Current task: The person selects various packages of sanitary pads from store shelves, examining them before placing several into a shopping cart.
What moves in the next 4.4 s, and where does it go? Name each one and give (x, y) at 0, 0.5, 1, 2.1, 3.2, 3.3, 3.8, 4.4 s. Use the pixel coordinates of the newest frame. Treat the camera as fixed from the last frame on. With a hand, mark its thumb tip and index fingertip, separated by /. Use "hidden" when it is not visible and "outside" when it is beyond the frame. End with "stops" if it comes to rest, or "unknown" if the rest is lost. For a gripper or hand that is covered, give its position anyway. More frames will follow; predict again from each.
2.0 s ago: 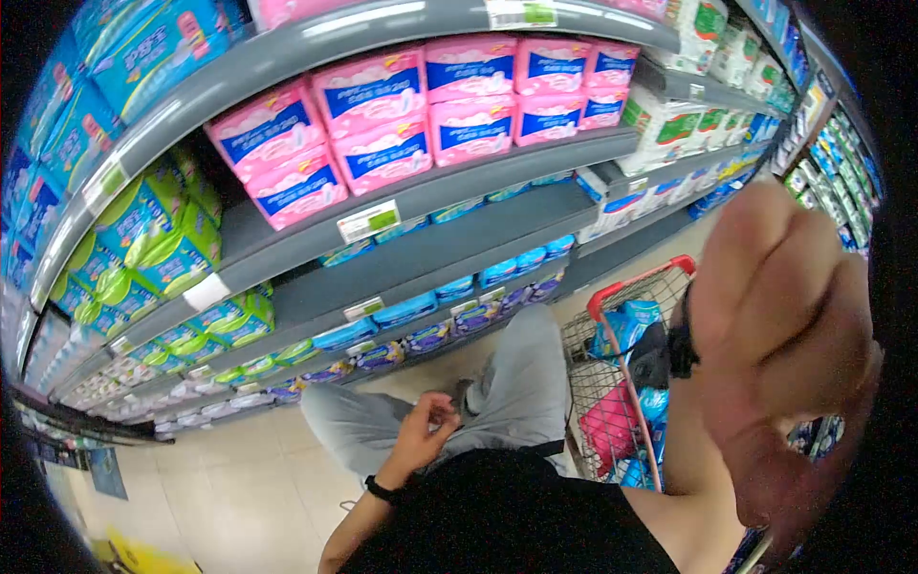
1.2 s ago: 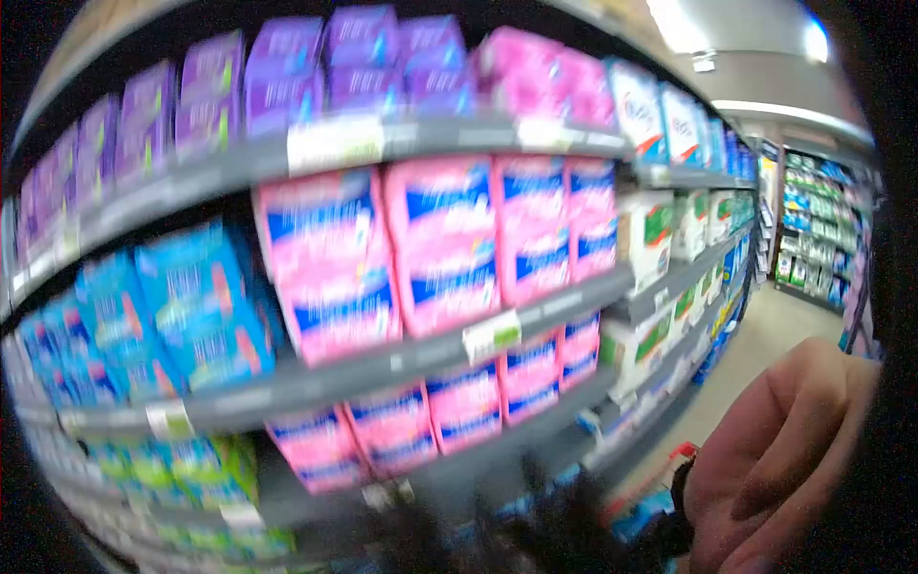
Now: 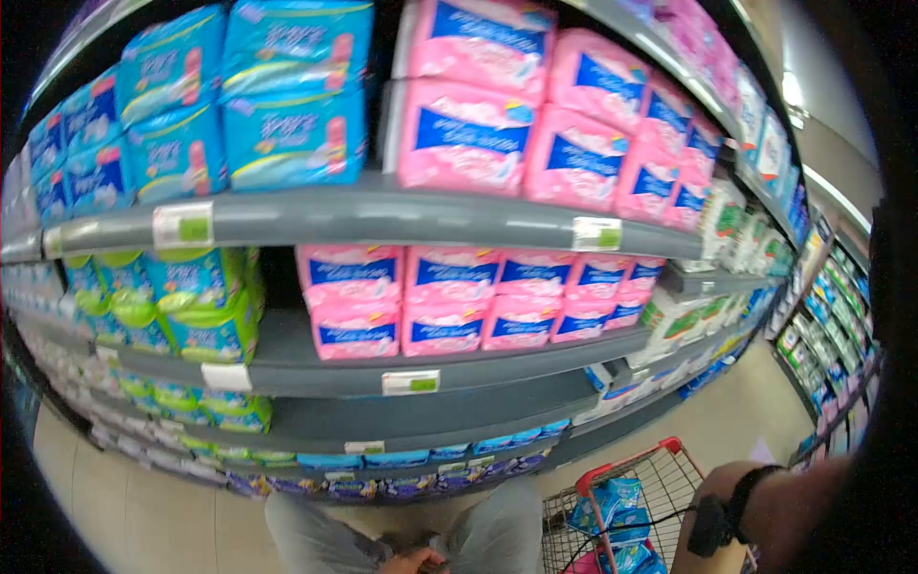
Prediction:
blue sanitary pad pack: hidden hidden hidden (591, 509) (435, 515) (425, 516) (448, 501) (433, 503)
left hand: (444, 572)/(437, 562) (445, 572)/(441, 560) (445, 573)/(442, 558) (476, 569)/(472, 557) (464, 547)/(453, 519) (446, 536)/(425, 508) (460, 533)/(417, 484) (429, 515)/(390, 481)

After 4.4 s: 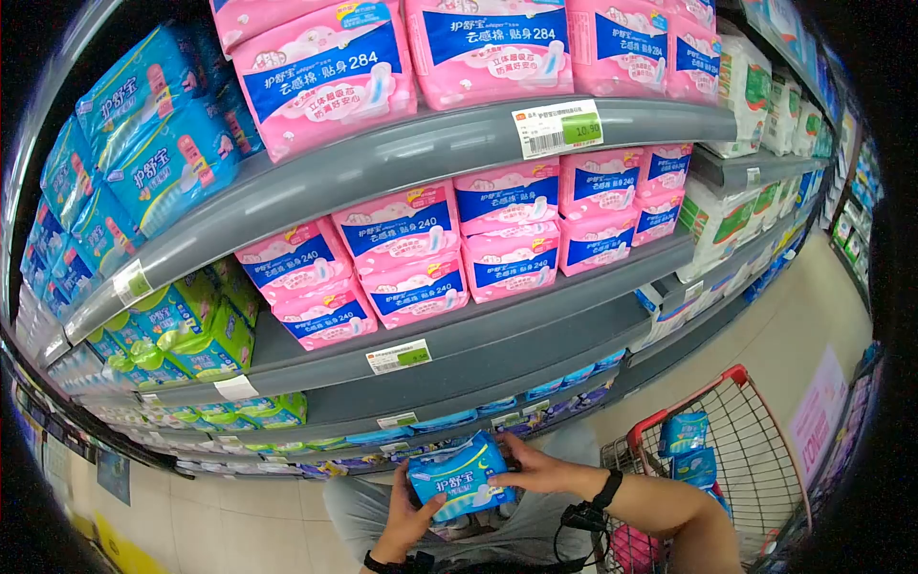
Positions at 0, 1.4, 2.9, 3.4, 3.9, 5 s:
blue sanitary pad pack: (460, 476) (382, 386) stops
blue sanitary pad pack: (694, 468) (694, 468) (691, 472) (670, 441) (443, 483) (480, 457)
left hand: (448, 495)/(411, 459) (372, 407)/(345, 372) (405, 484)/(408, 481) (438, 488)/(442, 482) (433, 498)/(429, 476) (472, 484)/(439, 451)
right hand: (489, 483)/(488, 439) (492, 508)/(476, 494) (698, 471)/(707, 478) (691, 456)/(703, 404) (485, 505)/(485, 450) (510, 465)/(509, 427)

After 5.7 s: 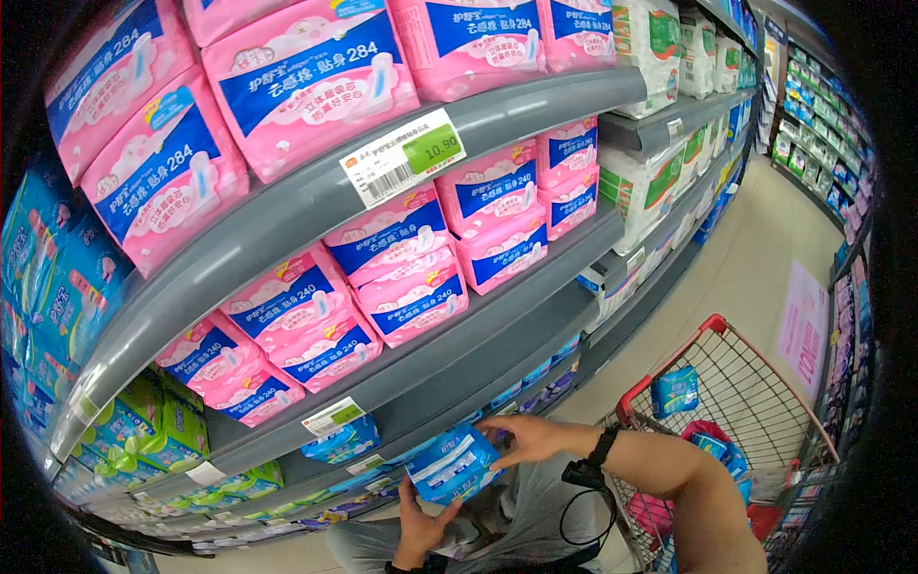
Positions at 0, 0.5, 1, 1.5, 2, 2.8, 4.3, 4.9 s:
blue sanitary pad pack: (452, 466) (430, 410) (412, 401) (401, 412) stops
blue sanitary pad pack: (710, 448) (710, 448) (710, 448) (710, 448) (710, 448) (710, 448) (413, 527) (455, 504)
left hand: (457, 502)/(412, 472) (435, 501)/(419, 486) (442, 512)/(432, 502) (448, 508)/(439, 501) (434, 514)/(424, 501) (445, 528)/(444, 521) (417, 536)/(371, 512) (460, 520)/(420, 492)
right hand: (493, 471)/(475, 429) (468, 423)/(458, 380) (440, 399)/(435, 362) (438, 411)/(427, 372) (450, 412)/(447, 402) (693, 367)/(687, 372) (474, 528)/(449, 475) (484, 515)/(467, 460)

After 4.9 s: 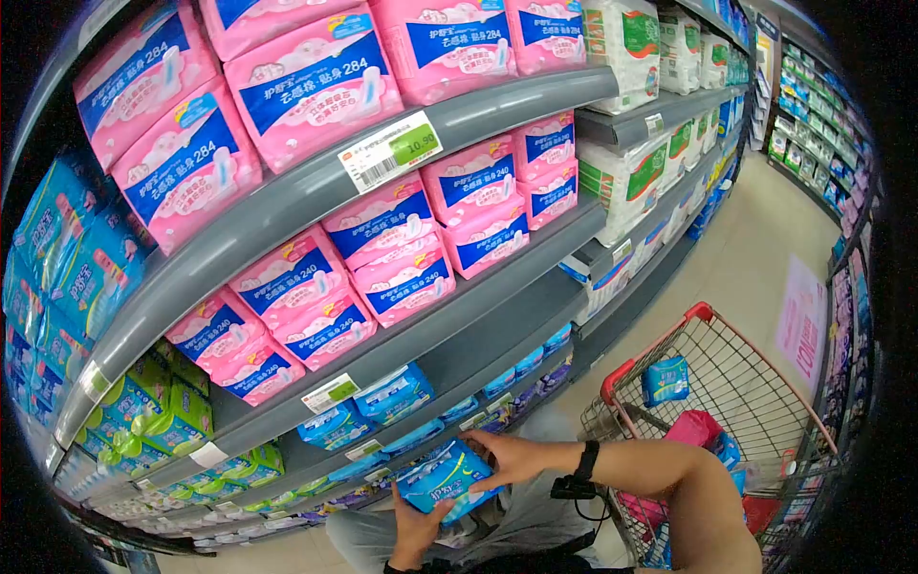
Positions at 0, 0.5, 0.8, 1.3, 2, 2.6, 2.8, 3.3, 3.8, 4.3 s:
blue sanitary pad pack: (446, 481) (444, 492) (489, 414) (462, 349) (450, 355) stops
blue sanitary pad pack: (727, 452) (727, 452) (727, 452) (727, 452) (727, 452) (727, 452) (732, 460) (691, 399) (420, 498) (444, 481)
left hand: (452, 499)/(415, 473) (453, 515)/(415, 479) (412, 520)/(393, 501) (380, 522)/(375, 520) (400, 517)/(400, 514) (433, 503)/(434, 503) (450, 507)/(449, 505) (458, 510)/(454, 506) (417, 516)/(382, 481) (426, 516)/(390, 483)
right hand: (474, 492)/(458, 440) (478, 504)/(450, 460) (519, 423)/(504, 378) (483, 351)/(477, 311) (552, 343)/(549, 320) (717, 446)/(731, 432) (712, 468)/(743, 450) (705, 405)/(712, 380) (463, 515)/(455, 463) (479, 485)/(462, 430)

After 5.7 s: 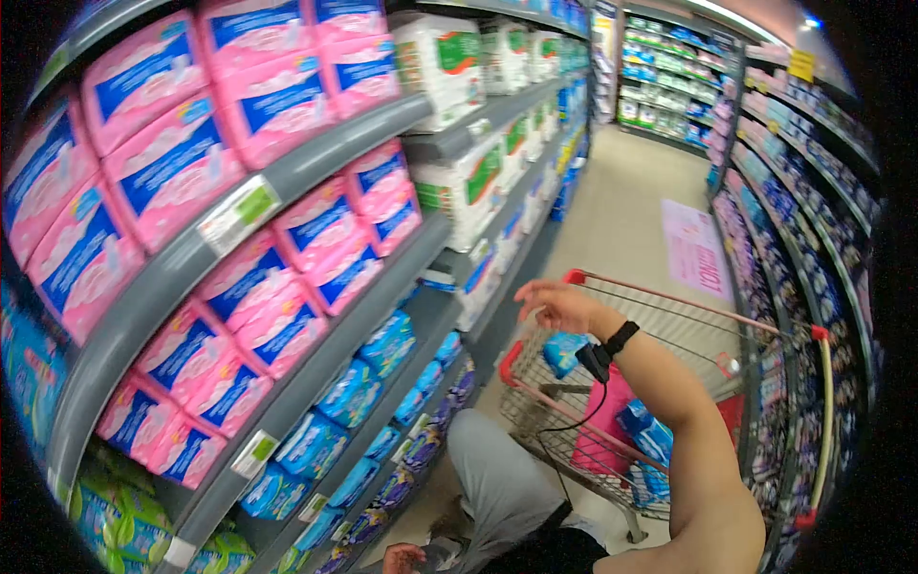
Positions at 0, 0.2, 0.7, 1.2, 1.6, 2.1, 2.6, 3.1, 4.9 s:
blue sanitary pad pack: (645, 429) (645, 429) (641, 410) (613, 382) (494, 404) (387, 540) (404, 512) (397, 514) (416, 309)
left hand: (420, 573)/(416, 551) (434, 557)/(433, 534) (450, 557)/(446, 535) (442, 568)/(434, 549) (435, 559)/(411, 534) outside/(355, 553) (408, 543)/(371, 527) (436, 535)/(381, 519) (438, 564)/(412, 547)
right hand: (531, 300)/(522, 301) (615, 310)/(614, 312) (617, 428)/(638, 387) (608, 382)/(618, 366) (532, 367)/(500, 358) (401, 508)/(397, 507) (407, 494)/(393, 462) (415, 490)/(403, 450) (410, 299)/(419, 279)

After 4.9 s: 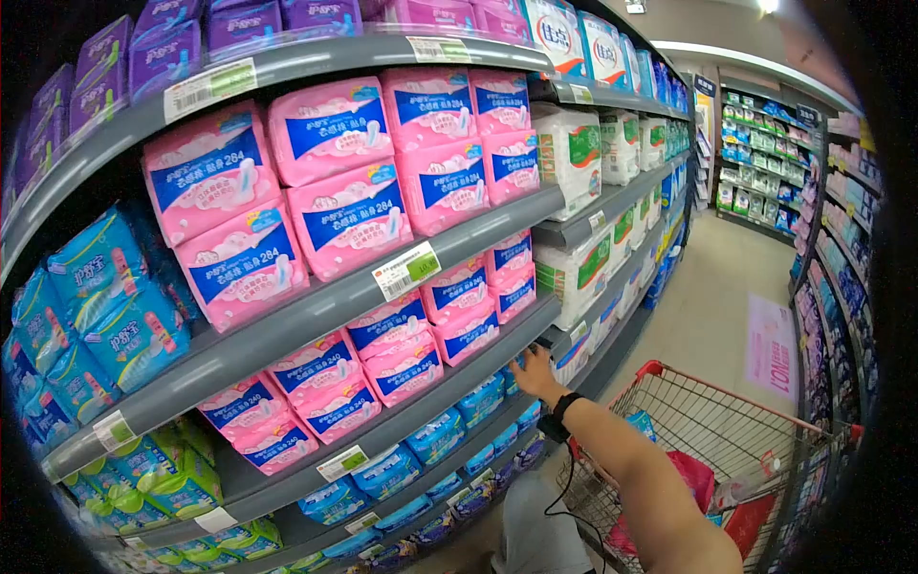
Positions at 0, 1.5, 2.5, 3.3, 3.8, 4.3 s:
blue sanitary pad pack: (640, 428) (625, 434) (460, 543) (352, 524) (330, 512) (312, 501)
left hand: outside/(453, 573) outside/(464, 570) (491, 571)/(442, 533) (351, 552)/(319, 535) unknown
right hand: (511, 364)/(522, 348) (647, 427)/(631, 428) (469, 533)/(459, 530) (373, 523)/(385, 503) unknown

